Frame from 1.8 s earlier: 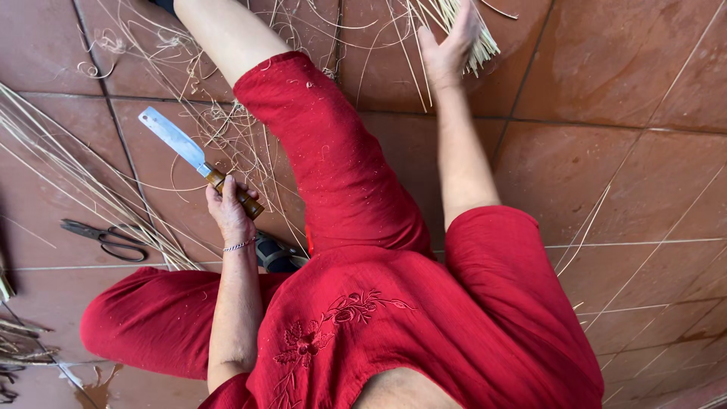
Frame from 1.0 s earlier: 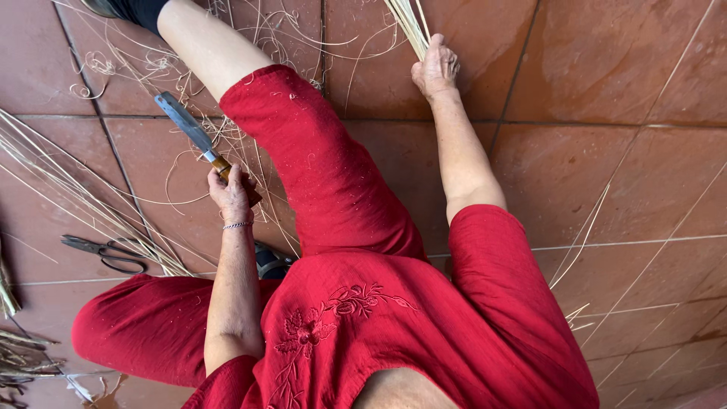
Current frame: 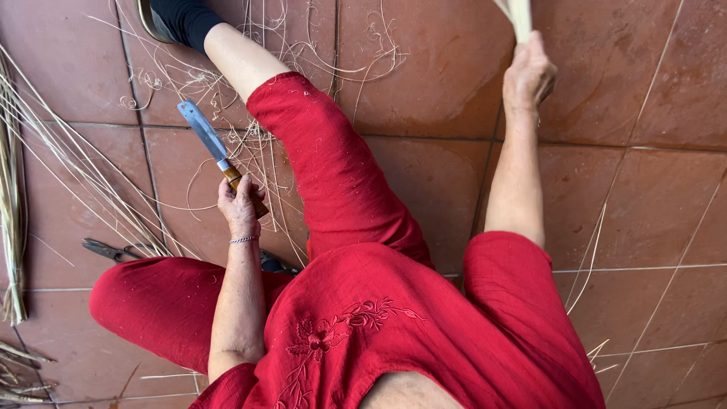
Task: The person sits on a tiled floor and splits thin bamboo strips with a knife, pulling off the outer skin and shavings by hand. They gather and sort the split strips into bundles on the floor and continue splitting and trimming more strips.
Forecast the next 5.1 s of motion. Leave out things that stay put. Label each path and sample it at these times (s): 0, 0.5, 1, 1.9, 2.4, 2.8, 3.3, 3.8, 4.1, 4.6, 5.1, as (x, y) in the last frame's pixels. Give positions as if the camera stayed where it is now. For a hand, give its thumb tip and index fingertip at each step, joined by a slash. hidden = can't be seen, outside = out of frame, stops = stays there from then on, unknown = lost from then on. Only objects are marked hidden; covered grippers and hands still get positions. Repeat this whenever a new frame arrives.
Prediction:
knife with wooden handle: (220, 158) (222, 158) (210, 173) (86, 299) (85, 363) (139, 368) (150, 365) (106, 384) (108, 370) (131, 315) (182, 198)
bundle of pale bamboo strips: (519, 18) (573, 43) (426, 72) (486, 56) (450, 45) (429, 170) (475, 165) (397, 57) (339, 109) (412, 21) (389, 14)
left hand: (246, 173)/(240, 169) (244, 170)/(240, 170) (233, 180)/(229, 177) (146, 286)/(138, 279) (136, 318)/(124, 309) (134, 325)/(125, 315) (140, 324)/(134, 317) (149, 338)/(140, 329) (162, 334)/(152, 324) (189, 306)/(185, 300) (225, 201)/(212, 195)
right hand: (523, 37)/(525, 27) (570, 47)/(578, 33) (437, 117)/(446, 101) (479, 104)/(474, 108) (475, 121)/(463, 124) (431, 172)/(429, 178) (409, 125)/(414, 124) (418, 75)/(419, 80) (411, 137)/(419, 134) (407, 7)/outside (389, 10)/(388, 17)

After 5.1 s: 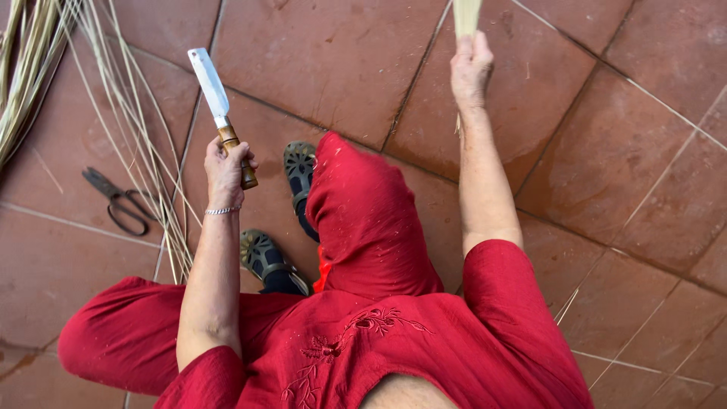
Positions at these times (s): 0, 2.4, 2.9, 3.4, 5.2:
knife with wooden handle: (220, 118) hidden (239, 88) stops
bundle of pale bamboo strips: (467, 20) (416, 54) (418, 65) (343, 35) (74, 86)
right hand: (463, 18)/(457, 25) (417, 122)/(407, 128) (411, 125)/(406, 136) (305, 57)/(303, 63) unknown

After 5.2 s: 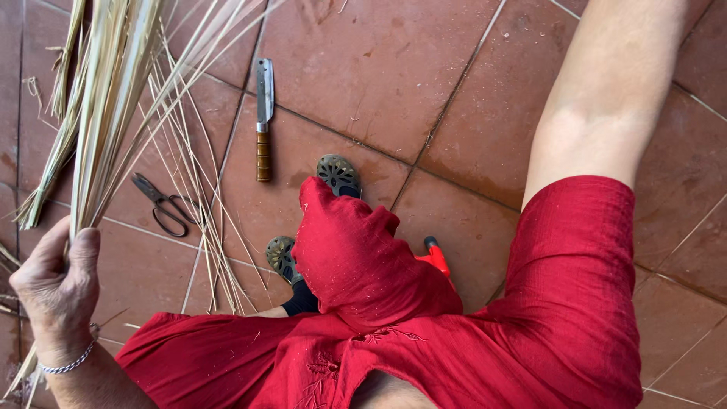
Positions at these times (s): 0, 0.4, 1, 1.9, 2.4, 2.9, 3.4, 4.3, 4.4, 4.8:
bundle of pale bamboo strips: (114, 114) (276, 91) (415, 45) outside outside (341, 65) (364, 55) outside (454, 28) (483, 18)
left hand: (90, 233)/(80, 218) (204, 177)/(207, 158) (379, 29)/(393, 34) outside outside (281, 54)/(278, 42) (310, 42)/(303, 36) (400, 54)/(397, 53) (407, 99)/(397, 97) (416, 128)/(418, 57)

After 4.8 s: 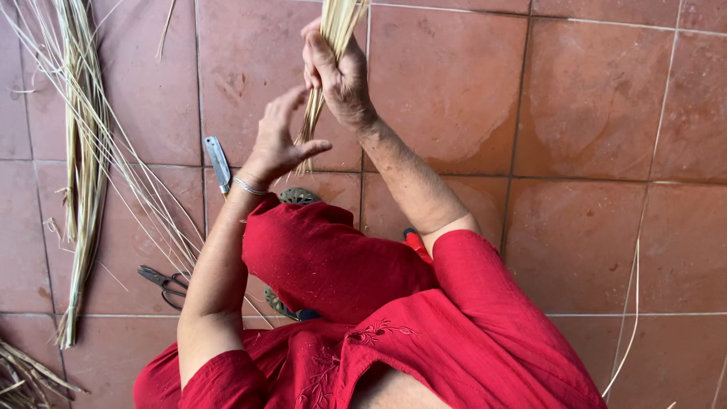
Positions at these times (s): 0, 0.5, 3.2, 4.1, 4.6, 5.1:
knife with wooden handle: (218, 166) (218, 166) (218, 166) (218, 166) (218, 166) (261, 200)
bundle of pale bamboo strips: (334, 45) (253, 13) (578, 48) stops
left hand: (325, 140)/(299, 90) (328, 28)/(325, 17) (169, 254)/(171, 246) (191, 245)/(192, 237) (260, 210)/(236, 209) (278, 189)/(279, 194)
right hand: (314, 39)/(304, 38) (269, 56)/(280, 59) (545, 157)/(557, 149) (387, 159)/(386, 150) (268, 139)/(264, 141) (278, 184)/(275, 162)

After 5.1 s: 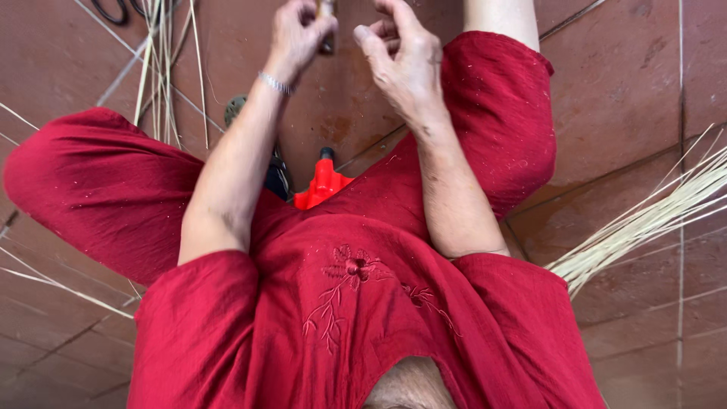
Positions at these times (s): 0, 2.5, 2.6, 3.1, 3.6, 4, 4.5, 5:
knife with wooden handle: (327, 23) outside outside (333, 32) (148, 237) (156, 264) (180, 230) (221, 195)
single thin bamboo strip: hidden (176, 72) (171, 38) (124, 4) (195, 166) (208, 150) (213, 185) (238, 159)
right hand: (361, 29)/outside outside outside outside (251, 148)/(234, 96) (239, 170)/(225, 137) (254, 131)/(249, 105) (268, 85)/(271, 59)

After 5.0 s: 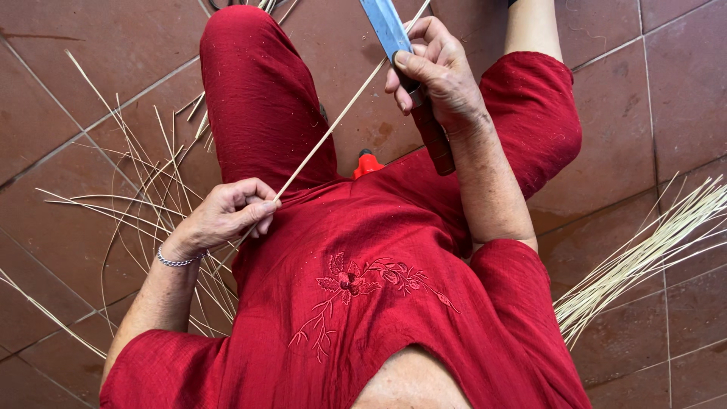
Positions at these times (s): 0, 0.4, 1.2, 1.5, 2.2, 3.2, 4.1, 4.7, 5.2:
knife with wooden handle: (409, 80) (354, 132) (377, 93) (362, 124) (433, 67) (422, 75) (433, 84) (438, 92) (390, 113)
single thin bamboo strip: (335, 123) (327, 134) (332, 126) (339, 123) (297, 119) (319, 114) (352, 91) (364, 78) (361, 110)
left hand: (273, 203)/(280, 204) (316, 150)/(325, 146) (293, 171)/(307, 164) (319, 147)/(332, 148) (206, 193)/(220, 193) (258, 170)/(268, 165) (293, 129)/(297, 124) (307, 117)/(315, 113) (324, 132)/(329, 127)
right hand: (398, 54)/(401, 39) (350, 118)/(349, 103) (374, 80)/(377, 65) (357, 110)/(357, 97) (428, 24)/(436, 8) (421, 34)/(427, 17) (436, 53)/(445, 34) (437, 78)/(435, 30) (389, 107)/(391, 88)

